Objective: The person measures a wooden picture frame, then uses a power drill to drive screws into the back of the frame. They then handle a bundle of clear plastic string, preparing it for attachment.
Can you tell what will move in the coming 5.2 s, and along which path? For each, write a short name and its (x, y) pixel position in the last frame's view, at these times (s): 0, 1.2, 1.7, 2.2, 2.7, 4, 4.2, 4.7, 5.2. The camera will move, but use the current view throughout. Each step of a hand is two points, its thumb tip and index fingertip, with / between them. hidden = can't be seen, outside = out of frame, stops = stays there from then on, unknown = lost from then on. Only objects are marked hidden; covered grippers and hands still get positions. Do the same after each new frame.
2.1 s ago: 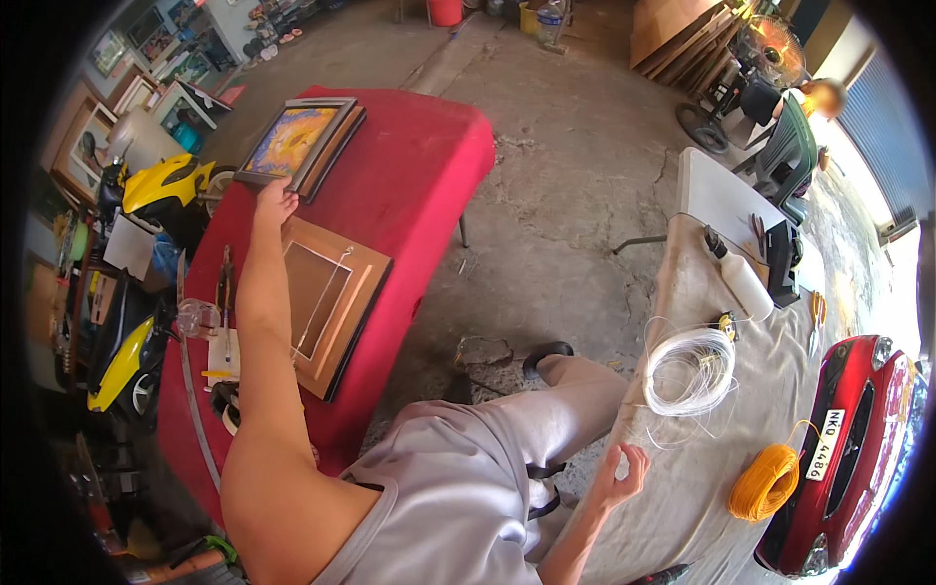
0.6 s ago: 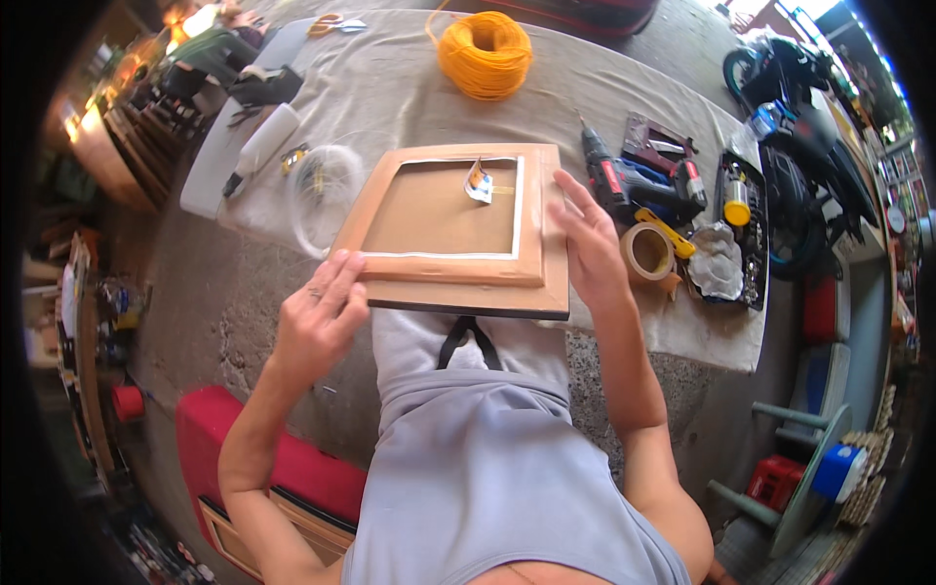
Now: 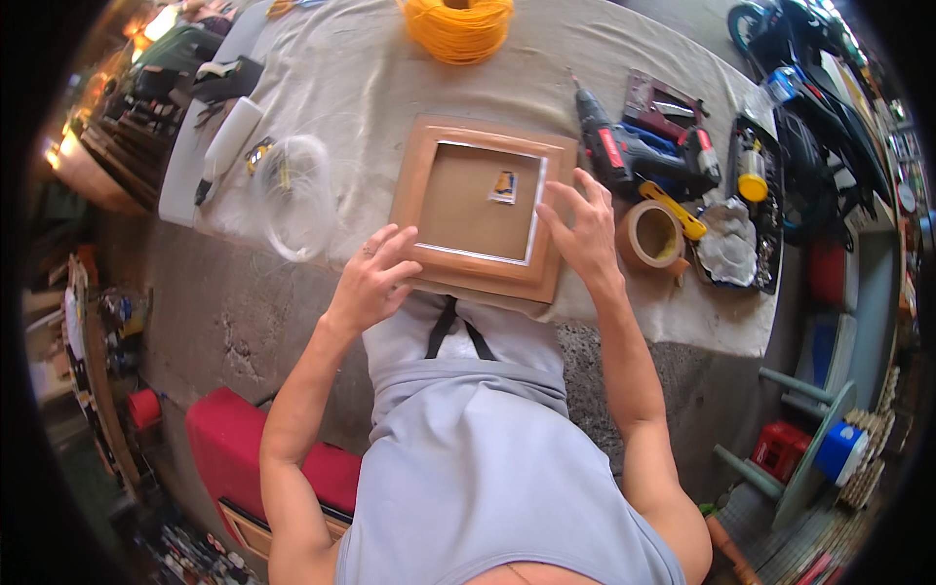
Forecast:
yellow and black tape measure: (259, 154) (259, 154) (268, 156) (243, 162) (203, 196) (361, 246) (359, 248) (351, 252) (391, 258)
small yellow and black screwdriver: hidden (288, 174) (288, 174) hidden hidden (584, 288) (568, 300) stops
coil of clear plastic string: (297, 197) (315, 173) stops
left hand: (407, 282)/(411, 270) (290, 214)/(271, 179) (262, 175)/(260, 136) (259, 175)/(230, 151) (177, 220)/(198, 175) (370, 259)/(372, 237) (365, 259)/(368, 239) (355, 263)/(360, 241) (434, 269)/(442, 253)
right hand: (541, 213)/(556, 180) (605, 260)/(615, 252) (345, 212)/(345, 207) (297, 184)/(304, 180) (282, 171)/(294, 172) (561, 289)/(567, 286) (556, 292)/(563, 290) stops

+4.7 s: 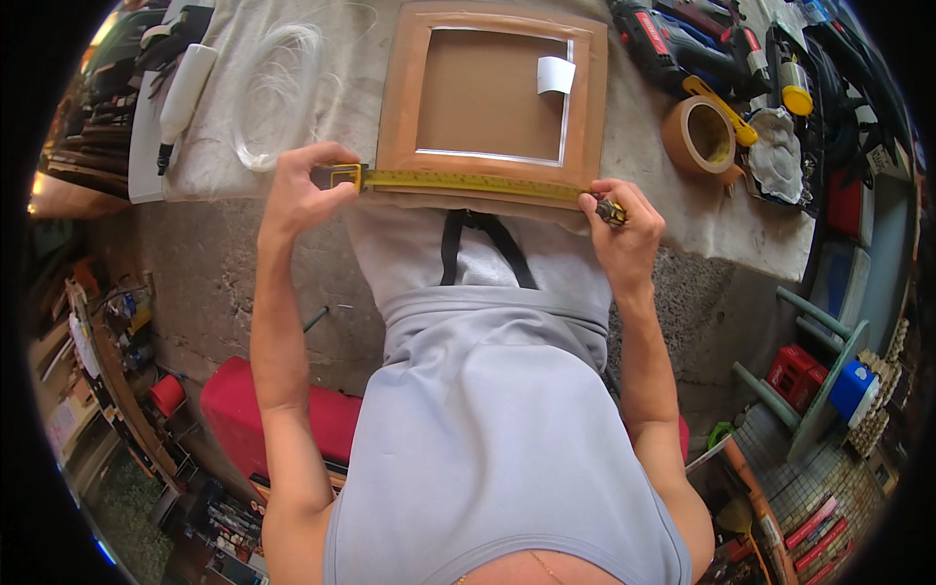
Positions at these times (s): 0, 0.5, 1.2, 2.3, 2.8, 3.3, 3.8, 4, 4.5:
yellow and black tape measure: (339, 177) (392, 175) (409, 177) (402, 179) (396, 180) (394, 178) (393, 178) (396, 176) (415, 160)
small yellow and black screwdriver: (610, 211) (605, 206) (577, 219) (603, 210) (554, 221) (550, 210) (537, 202) (570, 192) (649, 171)
left hand: (345, 190)/(349, 163) (446, 181)/(453, 161) (450, 192)/(443, 193) (462, 180)/(454, 182) (463, 185)/(457, 181) (466, 185)/(460, 178) (460, 183)/(460, 183) (463, 180)/(462, 184) (465, 156)/(453, 155)
right hand: (591, 196)/(603, 201) (592, 199)/(603, 201) (580, 211)/(581, 210) (582, 208)/(605, 211) (552, 228)/(559, 208) (552, 223)/(561, 208) (551, 230)/(559, 235) (545, 222)/(553, 220) (611, 178)/(628, 184)

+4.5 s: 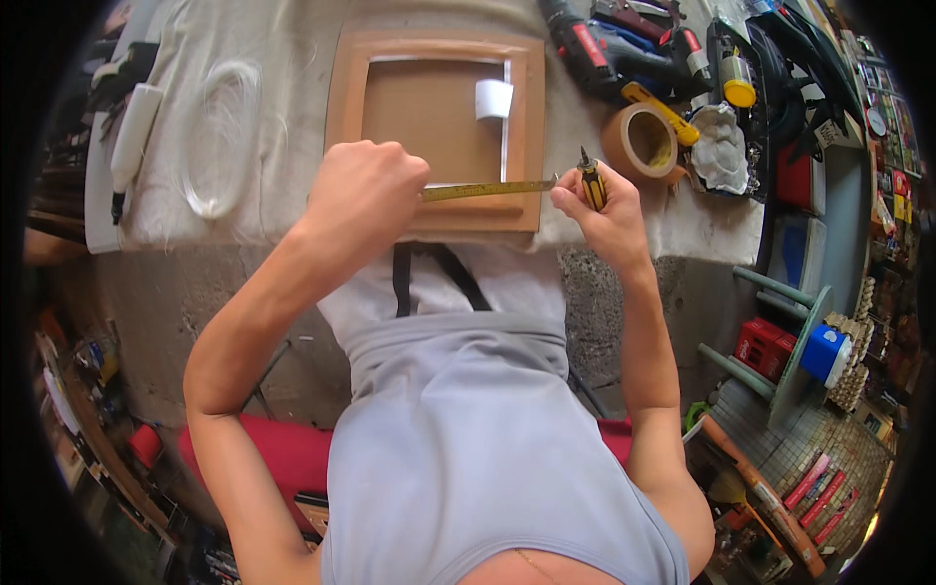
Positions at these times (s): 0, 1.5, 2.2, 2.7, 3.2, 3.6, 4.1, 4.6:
yellow and black tape measure: (358, 196) (385, 34) (389, 42) (391, 43) (402, 41) (377, 47) outside outside
small yellow and black screwdriver: (591, 180) (539, 16) (504, 18) (495, 13) (542, 25) (586, 41) (647, 70) (604, 74)
left hand: (407, 187)/(395, 187) (415, 29)/(414, 23) (415, 29)/(416, 26) (415, 29)/(416, 25) (425, 32)/(424, 35) (425, 44)/(393, 35) outside (267, 2)/(247, 3)
right hand: (554, 192)/(571, 196) (541, 40)/(546, 30) (506, 50)/(513, 46) (505, 46)/(510, 46) (495, 49)/(496, 52) (486, 42)/(488, 42) (633, 98)/(631, 85) (587, 104)/(586, 91)

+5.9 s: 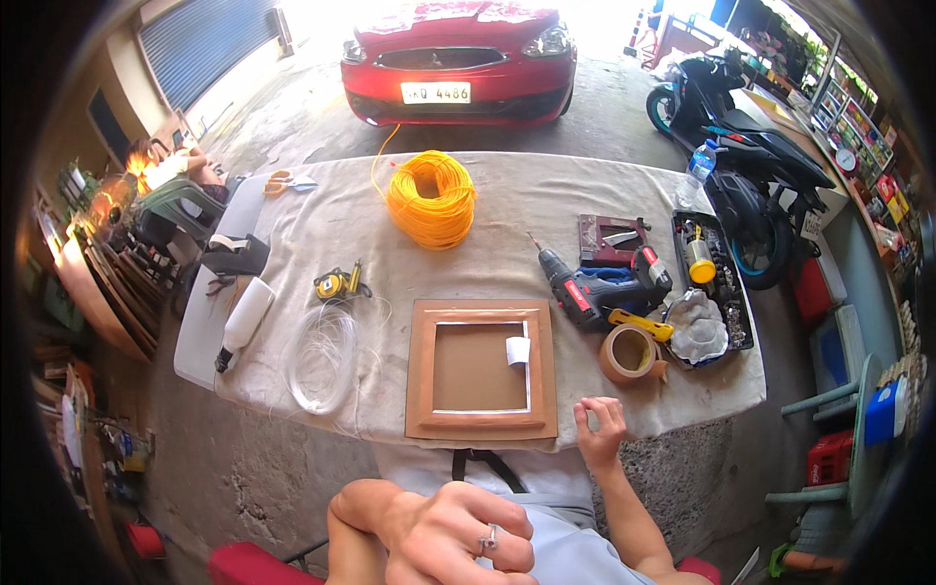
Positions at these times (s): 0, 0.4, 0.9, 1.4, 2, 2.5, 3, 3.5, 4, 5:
left hand: outside outside (379, 498)/outside outside outside outside (538, 581)/outside outside/(543, 568) (504, 570)/outside outside

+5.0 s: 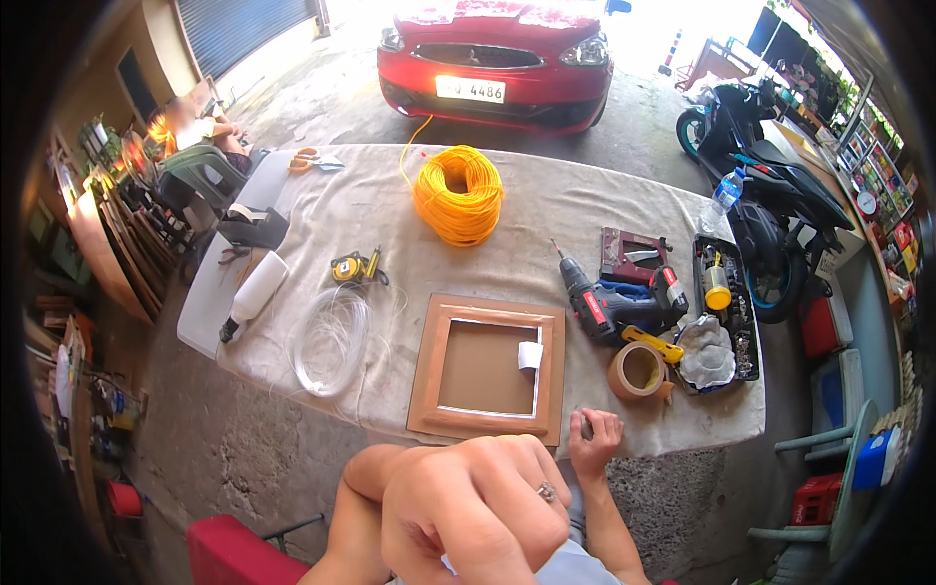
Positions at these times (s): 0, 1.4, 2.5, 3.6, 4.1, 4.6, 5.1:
left hand: outside (381, 394)/(377, 400) (342, 362)/(341, 361) (380, 364)/(374, 365) (383, 368)/(377, 368) (350, 375)/(349, 372) (370, 368)/(366, 367)
right hand: (577, 415)/(585, 414) (578, 404)/(586, 389) (730, 304)/(732, 301) (751, 297)/(749, 298) (748, 293)/(747, 298) (756, 266)/(752, 265) (733, 282)/(735, 278)

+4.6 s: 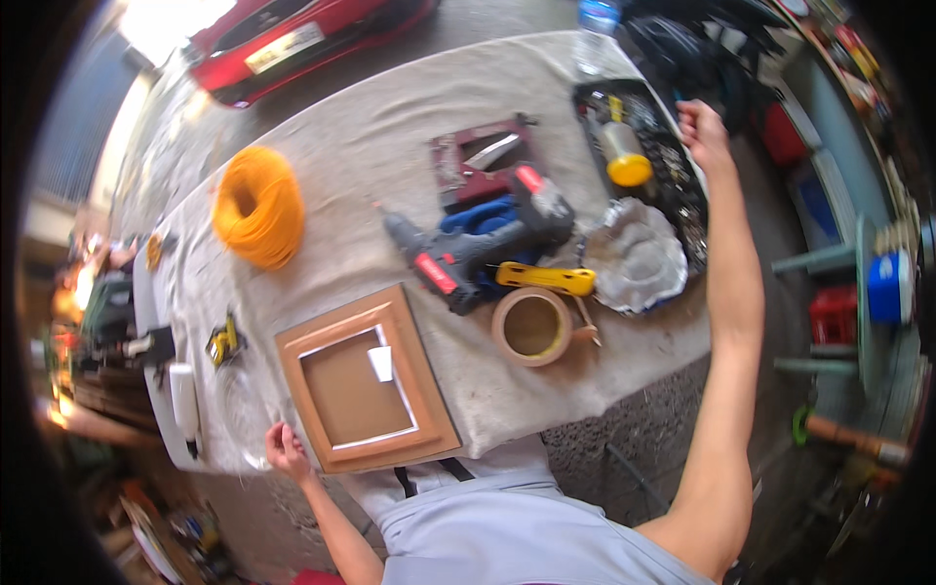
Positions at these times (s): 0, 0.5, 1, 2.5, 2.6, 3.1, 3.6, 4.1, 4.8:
left hand: (282, 427)/(281, 424) (290, 415)/(287, 416) (299, 418)/(294, 418) unknown
right hand: (683, 101)/(676, 101) (659, 124)/(661, 117) (649, 116)/(656, 111) (657, 105)/(669, 113) (657, 105)/(668, 113) (657, 99)/(665, 111) (698, 62)/(688, 70) (370, 387)/(383, 379) (390, 380)/(368, 377)

